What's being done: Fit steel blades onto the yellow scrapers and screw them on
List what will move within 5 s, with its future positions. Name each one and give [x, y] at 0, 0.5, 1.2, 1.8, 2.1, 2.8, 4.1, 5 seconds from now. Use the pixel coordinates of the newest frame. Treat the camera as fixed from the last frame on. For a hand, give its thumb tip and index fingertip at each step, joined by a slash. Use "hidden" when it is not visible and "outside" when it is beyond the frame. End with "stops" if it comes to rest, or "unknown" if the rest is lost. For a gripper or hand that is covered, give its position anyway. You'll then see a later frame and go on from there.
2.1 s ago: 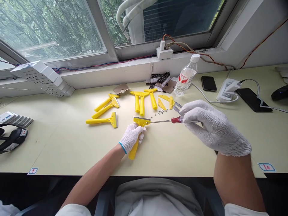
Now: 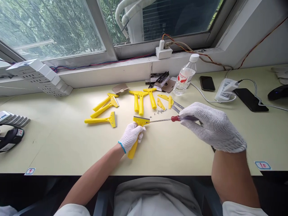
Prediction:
screwdriver with red and clear handle: [175, 119] [173, 119] [174, 118] [175, 118] [173, 118] [174, 119] [173, 114] [187, 119]
yellow scraper: [136, 137] [136, 136] [136, 136] [136, 137] [136, 136] [136, 136] [135, 136] [101, 128]
left hand: [144, 130]/[145, 130] [144, 130]/[144, 130] [144, 130]/[145, 130] [144, 129]/[145, 130] [144, 130]/[145, 130] [143, 129]/[144, 130] [142, 128]/[141, 129] [107, 129]/[114, 123]
right hand: [182, 120]/[181, 118] [182, 119]/[181, 118] [182, 121]/[181, 120] [180, 118]/[181, 116] [182, 120]/[180, 120] [180, 119]/[181, 115] [177, 111]/[178, 110] [189, 99]/[186, 109]

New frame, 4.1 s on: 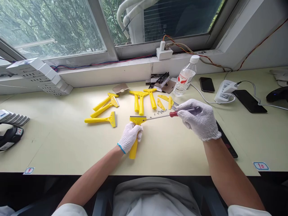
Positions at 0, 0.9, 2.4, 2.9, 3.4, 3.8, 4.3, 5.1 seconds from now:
screwdriver with red and clear handle: [173, 114] [186, 119] hidden hidden hidden [189, 117] stops
yellow scraper: [135, 136] [101, 128] [101, 121] stops
yellow scraper: [136, 101] [136, 101] [130, 104] [140, 129] [141, 130] [142, 133] [142, 137] [141, 137]
steel blade: hidden hidden [177, 107] [177, 108] [176, 108] [164, 114] [154, 122] [151, 122]
left hand: [142, 128]/[141, 130] [107, 129]/[114, 123] [132, 111]/[133, 107] [146, 127]/[147, 122] [146, 126]/[148, 123] [149, 129]/[151, 126] [150, 132]/[154, 126] [151, 131]/[154, 125]
right hand: [177, 111]/[178, 111] [189, 100]/[185, 110] unknown

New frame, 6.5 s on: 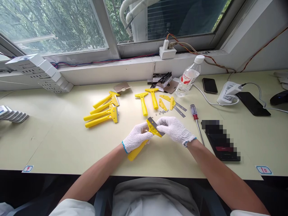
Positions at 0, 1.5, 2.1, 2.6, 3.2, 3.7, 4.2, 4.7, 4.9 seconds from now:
steel blade: [156, 126] [149, 126] [148, 126] [148, 126] hidden hidden hidden [154, 129] [154, 129]
yellow blade clamp plate: [172, 103] [173, 113] [164, 116] [159, 121] [152, 128] [149, 128] [150, 129] [152, 130] [152, 130]
left hand: [155, 135]/[157, 130] [149, 124]/[146, 128] [150, 127]/[147, 129] [148, 130]/[148, 129] [153, 135]/[156, 130] [154, 131]/[155, 131] [155, 131]/[154, 132] stops
right hand: [158, 128]/[156, 129] [173, 117]/[175, 115] [164, 114]/[164, 117] [158, 122]/[156, 118] [153, 128]/[150, 126] [152, 129]/[149, 128] [152, 130]/[149, 129] [167, 116]/[167, 113] [161, 114]/[164, 113]

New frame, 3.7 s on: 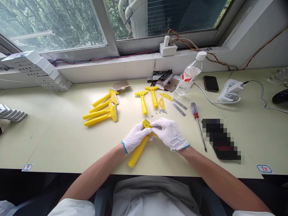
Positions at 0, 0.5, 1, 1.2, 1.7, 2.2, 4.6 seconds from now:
yellow scraper: [143, 142] [143, 143] [142, 142] [142, 142] [143, 144] [143, 144] [141, 133]
steel blade: hidden hidden [154, 128] [154, 128] hidden hidden [148, 116]
yellow blade clamp plate: [149, 127] [150, 128] [152, 129] [152, 129] [152, 130] [153, 132] [148, 119]
left hand: [154, 130]/[155, 130] [155, 130]/[154, 131] [154, 131]/[155, 132] [154, 132]/[154, 131] [157, 134]/[156, 134] [155, 137]/[156, 136] [149, 134]/[151, 131]
right hand: [153, 128]/[149, 126] [152, 129]/[149, 128] [167, 114]/[167, 112] [162, 112]/[165, 112] [152, 124]/[153, 127] [152, 129]/[153, 125] [162, 113]/[164, 108]

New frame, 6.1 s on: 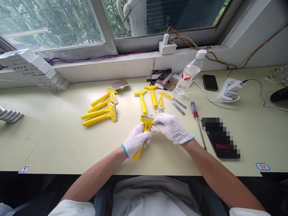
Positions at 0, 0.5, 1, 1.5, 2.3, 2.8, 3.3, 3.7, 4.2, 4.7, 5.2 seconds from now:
screwdriver with red and clear handle: [197, 119] [197, 119] [197, 119] [197, 119] [197, 113] [197, 107] [195, 107] [197, 108] [194, 110] [182, 116] [179, 115]
yellow scraper: [143, 137] [143, 138] [143, 137] [143, 138] [144, 136] [143, 136] [143, 136] [143, 136] [143, 136] [140, 135] [136, 133]
steel blade: [148, 118] [148, 117] [148, 117] [150, 119] [150, 118] [149, 117] [149, 117] [149, 117] [149, 117] [146, 116] [140, 114]
yellow blade clamp plate: [147, 121] [147, 121] [147, 121] [149, 122] [150, 121] [149, 121] [149, 121] [149, 121] [149, 121] [145, 119] [140, 117]
left hand: [150, 137]/[154, 130] [151, 137]/[151, 133] [150, 137]/[149, 134] [151, 138]/[153, 133] [152, 136]/[153, 133] [151, 136]/[152, 132] [151, 136]/[152, 132] [152, 135]/[152, 133] [151, 136]/[153, 132] [148, 134]/[149, 130] [144, 131]/[144, 126]

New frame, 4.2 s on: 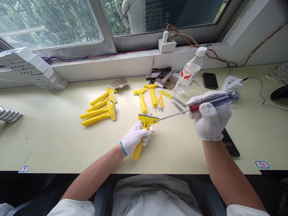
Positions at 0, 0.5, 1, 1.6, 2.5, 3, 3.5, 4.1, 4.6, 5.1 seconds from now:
screwdriver with red and clear handle: [194, 109] [182, 115] [179, 114] [177, 114] [176, 115] [178, 114] stops
yellow scraper: [142, 136] [140, 134] [136, 133] stops
steel blade: [149, 116] [145, 115] [140, 113] stops
yellow blade clamp plate: [148, 120] [145, 118] [140, 116] stops
left hand: [151, 135]/[152, 131] [148, 133]/[149, 129] [144, 130]/[144, 125] stops
right hand: [200, 103]/[203, 100] [189, 117]/[199, 105] [184, 112]/[188, 111] [182, 116]/[185, 113] [182, 115]/[186, 112] [185, 115]/[187, 110] stops

